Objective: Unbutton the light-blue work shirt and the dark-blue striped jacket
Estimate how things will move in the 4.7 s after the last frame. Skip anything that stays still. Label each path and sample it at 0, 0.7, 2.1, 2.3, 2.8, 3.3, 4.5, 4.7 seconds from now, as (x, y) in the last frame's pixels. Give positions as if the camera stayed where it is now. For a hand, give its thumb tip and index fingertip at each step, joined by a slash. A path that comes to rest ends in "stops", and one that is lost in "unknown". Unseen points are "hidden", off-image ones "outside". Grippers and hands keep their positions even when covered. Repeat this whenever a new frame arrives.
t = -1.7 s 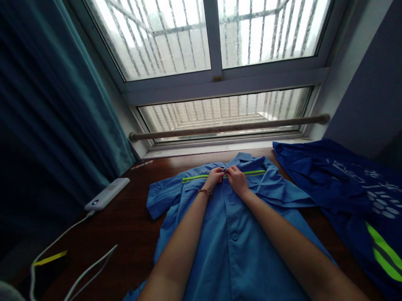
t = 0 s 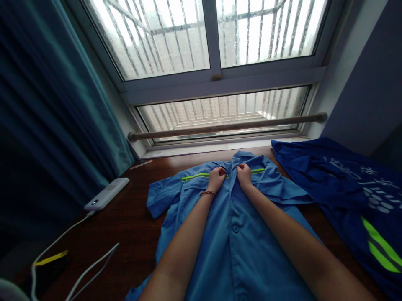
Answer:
left hand: (225, 174)/(226, 173) (226, 170)/(225, 172) (225, 192)/(229, 186) (228, 191)/(228, 190) (224, 180)/(224, 176) (228, 200)/(225, 204) stops
right hand: (238, 166)/(237, 165) (232, 187)/(229, 186) (228, 187)/(227, 189) (229, 187)/(229, 187) (229, 205)/(228, 203) (229, 206)/(230, 203) (230, 203)/(230, 205) (230, 202)/(232, 205)

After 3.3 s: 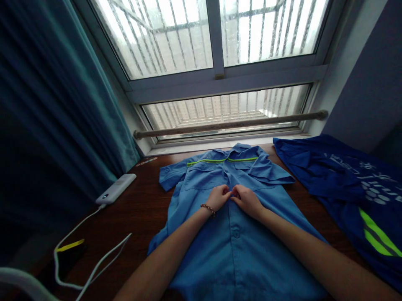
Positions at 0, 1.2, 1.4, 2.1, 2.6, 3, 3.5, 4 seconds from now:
light-blue work shirt: (232, 207) (233, 210) (233, 209) (234, 207) (231, 200) stops
left hand: (232, 193)/(229, 197) (233, 193)/(229, 195) (233, 192)/(230, 194) (245, 210)/(238, 206) (233, 196)/(226, 199) (234, 197)/(230, 200) (233, 196)/(231, 203) (242, 202)/(236, 200)
right hand: (232, 199)/(234, 196) (234, 195)/(234, 198) (234, 195)/(235, 197) (246, 183)/(244, 182) (232, 202)/(226, 201) (232, 202)/(230, 205) (235, 199)/(236, 204) (244, 184)/(245, 184)

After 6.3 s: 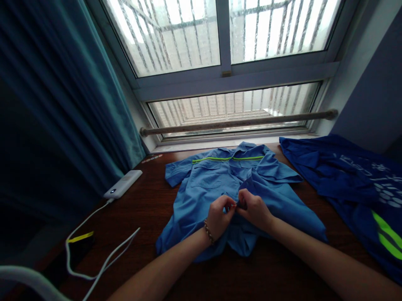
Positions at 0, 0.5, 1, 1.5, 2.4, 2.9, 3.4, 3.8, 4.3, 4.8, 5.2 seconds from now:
light-blue work shirt: (237, 196) (234, 194) (231, 209) (237, 207) (133, 183) stops
dark-blue striped jacket: (362, 186) (362, 186) (362, 186) (362, 186) (362, 186) (385, 195) (365, 210) (311, 252) (292, 243) (300, 272) (287, 253)
left hand: (235, 206)/(236, 207) (225, 209)/(216, 178) (247, 229)/(241, 188) (232, 205)/(226, 184) (173, 178)/(169, 163) (218, 232)/(225, 196) (233, 235)/(237, 197) (223, 185)/(221, 171) (211, 185)/(209, 190) (179, 196)/(187, 174) (240, 232)/(254, 200)
right hand: (238, 206)/(237, 202) (255, 176)/(261, 163) (242, 189)/(239, 187) (234, 215)/(223, 205) (259, 218)/(247, 193) (319, 172)/(324, 174) (289, 171)/(290, 176) (279, 179)/(275, 190) (343, 278)/(318, 227) (348, 191)/(331, 194) (284, 217)/(274, 204)

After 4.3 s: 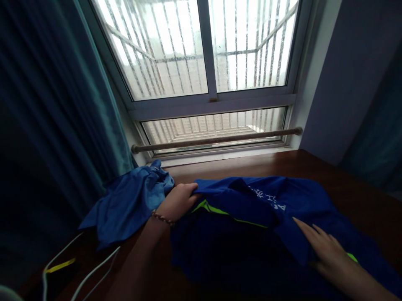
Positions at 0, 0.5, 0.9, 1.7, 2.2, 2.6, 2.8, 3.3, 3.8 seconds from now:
dark-blue striped jacket: (264, 230) (259, 237) (258, 234) (265, 237) (255, 237) (252, 232) (248, 228) (247, 220) (245, 220)
left hand: (202, 193)/(200, 197) (177, 202)/(183, 184) (227, 229)/(237, 202) (218, 191)/(213, 199) (159, 173)/(161, 165) (229, 188)/(230, 189) (233, 184)/(232, 186) (234, 184)/(232, 182) (235, 183)/(233, 186)
right hand: (312, 263)/(292, 223) (303, 189)/(295, 193) (262, 215)/(255, 206) (295, 182)/(289, 183) (299, 165)/(305, 153) (235, 193)/(241, 182) (233, 189)/(237, 180) (238, 185)/(237, 182) (236, 187)/(234, 185)

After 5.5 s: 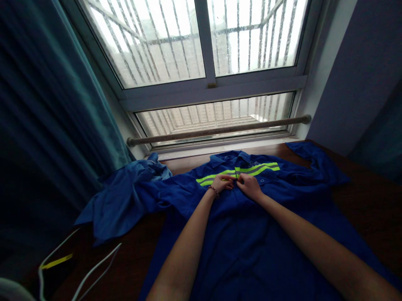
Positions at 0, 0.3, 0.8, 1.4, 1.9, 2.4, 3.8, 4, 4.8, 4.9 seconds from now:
left hand: (236, 182)/(235, 179) (233, 182)/(234, 180) (233, 182)/(235, 181) (233, 182)/(233, 183) (234, 182)/(235, 183) (235, 182)/(235, 182) (219, 170)/(221, 172) unknown
right hand: (239, 181)/(240, 184) (235, 181)/(237, 183) (237, 181)/(237, 183) (237, 181)/(236, 185) (239, 181)/(237, 182) (240, 181)/(240, 182) (253, 166)/(257, 164) (259, 158)/(266, 156) (241, 167)/(239, 165) (237, 175)/(234, 176)

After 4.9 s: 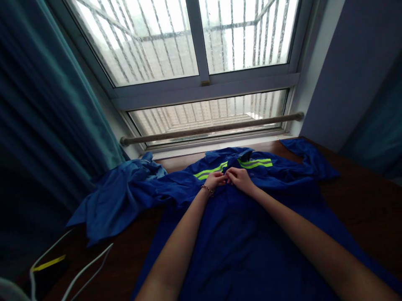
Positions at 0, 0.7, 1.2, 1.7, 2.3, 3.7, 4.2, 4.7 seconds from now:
right hand: (231, 171)/(227, 173) (229, 181)/(226, 180) (228, 180)/(229, 182) (228, 182)/(228, 181) (229, 180)/(230, 180) (231, 178)/(232, 180) (230, 180)/(230, 182) (237, 174)/(235, 175)

